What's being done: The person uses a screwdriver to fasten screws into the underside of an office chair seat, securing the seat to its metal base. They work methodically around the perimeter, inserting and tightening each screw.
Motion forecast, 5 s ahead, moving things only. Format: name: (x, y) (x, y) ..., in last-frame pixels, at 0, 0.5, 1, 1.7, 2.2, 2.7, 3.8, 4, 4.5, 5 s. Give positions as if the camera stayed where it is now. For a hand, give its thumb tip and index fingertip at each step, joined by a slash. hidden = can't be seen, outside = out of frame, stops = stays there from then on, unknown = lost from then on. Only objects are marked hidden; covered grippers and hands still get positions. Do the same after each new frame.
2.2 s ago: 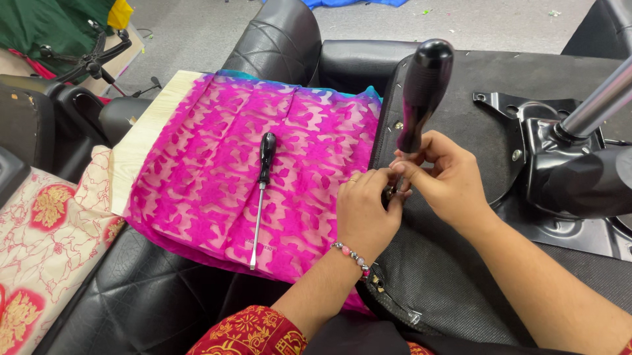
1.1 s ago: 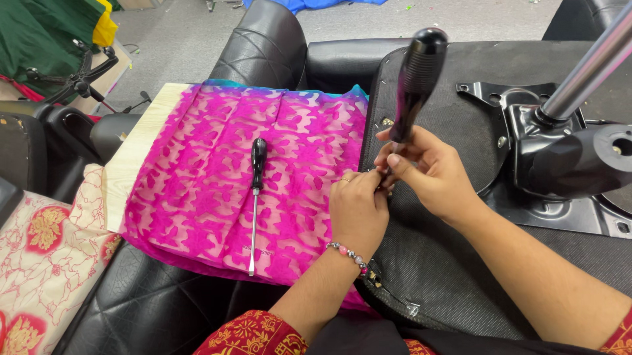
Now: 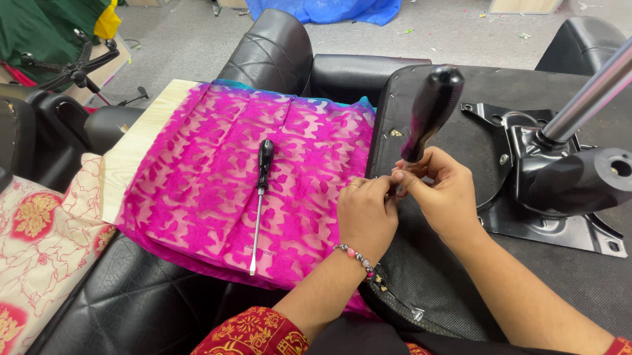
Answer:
large black-handled screwdriver: (420, 133) (408, 136) (410, 137) (441, 131) (414, 133) (416, 130) (427, 137) (430, 136) (429, 141) (400, 139)
right hand: (398, 171)/(405, 171) (399, 171)/(398, 170) (395, 174)/(388, 162) (409, 167)/(400, 155) (393, 172)/(403, 169) (399, 171)/(405, 171) (405, 172)/(397, 166) (406, 170)/(404, 162) (400, 177)/(391, 164) (394, 175)/(398, 176)

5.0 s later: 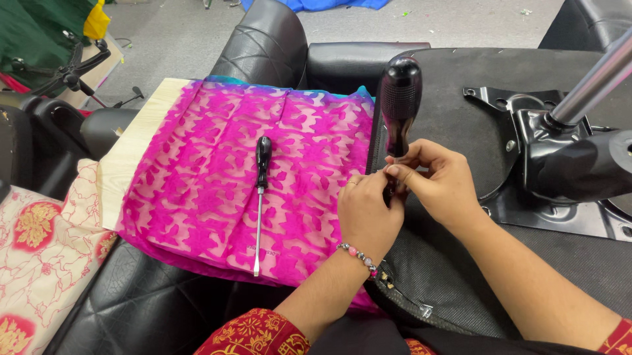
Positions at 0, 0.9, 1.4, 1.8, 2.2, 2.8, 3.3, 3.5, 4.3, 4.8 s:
large black-handled screwdriver: (398, 130) (411, 139) (421, 132) (418, 134) (406, 131) (420, 135) (584, 188) outside (560, 246) (550, 239)
left hand: (396, 190)/(392, 184) (397, 188)/(393, 184) (395, 191)/(393, 183) (398, 186)/(396, 181) (398, 186)/(397, 180) (393, 187)/(395, 184) (405, 202)/(391, 184) (406, 204)/(380, 180) (392, 237)/(373, 200) (401, 251)/(378, 205)
right hand: (394, 168)/(398, 169) (411, 153)/(388, 143) (394, 150)/(408, 134) (379, 157)/(395, 139) (367, 138)/(397, 165) (389, 115)/(390, 151) (555, 156)/(494, 174) outside/(530, 182) (511, 229)/(503, 215) (507, 226)/(500, 210)

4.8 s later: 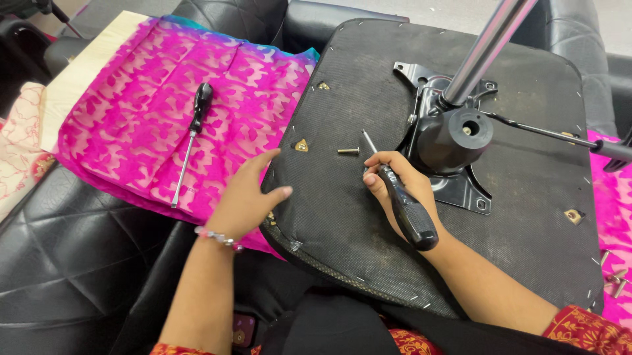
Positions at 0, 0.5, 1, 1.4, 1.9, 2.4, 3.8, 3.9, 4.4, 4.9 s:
large black-handled screwdriver: (397, 192) (399, 189) (397, 190) (395, 191) (395, 193) (393, 191) (340, 159) (340, 159) (325, 153) (296, 171)
metal screw: (348, 151) (321, 167) (292, 185) (245, 204) (264, 206) (271, 206) hidden hidden hidden hidden
left hand: (287, 193)/(276, 152) (354, 166)/(361, 147) (294, 188)/(291, 181) (252, 204)/(244, 199) (268, 212)/(264, 202) (270, 216)/(269, 210) (277, 214)/(273, 209) (277, 214)/(273, 209) (272, 215)/(272, 210) (275, 214)/(269, 205)
right hand: (363, 177)/(367, 164) (366, 175)/(371, 163) (364, 175)/(367, 169) (361, 177)/(365, 172) (360, 179)/(365, 175) (361, 176)/(373, 162) (313, 189)/(328, 182) (319, 194)/(331, 180) (299, 189)/(303, 169) (272, 202)/(272, 186)

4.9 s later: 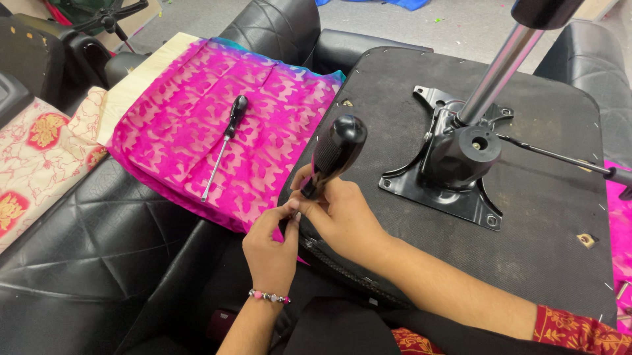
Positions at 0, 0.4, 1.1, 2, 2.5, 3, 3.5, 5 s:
large black-handled screwdriver: (320, 175) (320, 169) (316, 170) (287, 163) (286, 163) (340, 181) (354, 193) (348, 191)
left hand: (296, 216)/(291, 207) (294, 215)/(291, 207) (295, 214)/(289, 204) (291, 213)/(288, 203) (299, 216)/(291, 205) (291, 216)/(298, 203) (296, 215)/(293, 202) (290, 228)/(288, 207)
right hand: (296, 200)/(297, 186) (300, 190)/(303, 179) (296, 191)/(298, 175) (290, 187)/(283, 159) (278, 186)/(294, 164) (337, 198)/(346, 177) (351, 206)/(359, 177) (274, 222)/(295, 209)

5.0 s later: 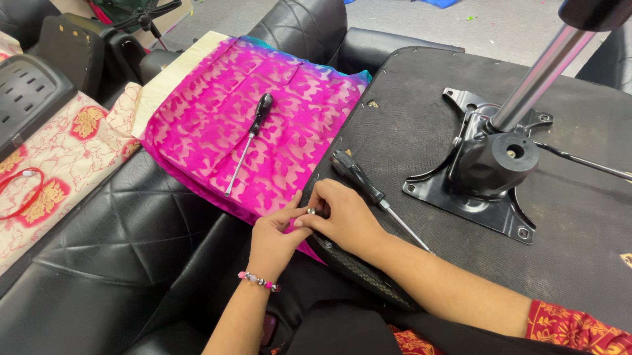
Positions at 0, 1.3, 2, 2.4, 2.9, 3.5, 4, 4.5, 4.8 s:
left hand: (314, 227)/(312, 206) (319, 220)/(310, 210) (316, 217)/(313, 209) (317, 220)/(312, 206) (324, 214)/(305, 206) (316, 212)/(316, 199) (316, 216)/(309, 209) (320, 218)/(302, 221) (323, 228)/(299, 219)
right hand: (298, 221)/(320, 209) (311, 213)/(314, 204) (313, 210)/(305, 207) (307, 214)/(330, 210) (320, 195)/(319, 198) (323, 191)/(321, 193) (328, 184)/(326, 182) stops

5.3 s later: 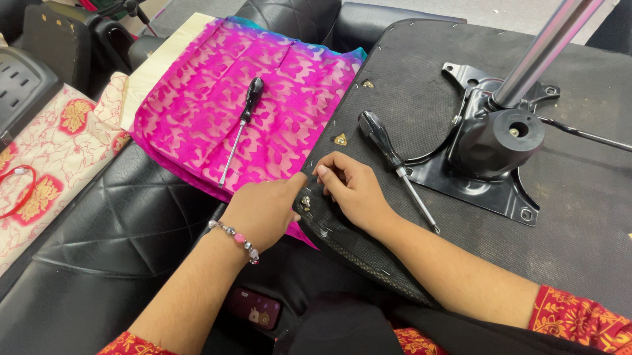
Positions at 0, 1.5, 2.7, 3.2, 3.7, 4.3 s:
left hand: (301, 213)/(296, 188) (309, 205)/(306, 193) (312, 203)/(305, 198) (315, 198)/(301, 198) (321, 201)/(300, 198) (321, 200)/(309, 186)

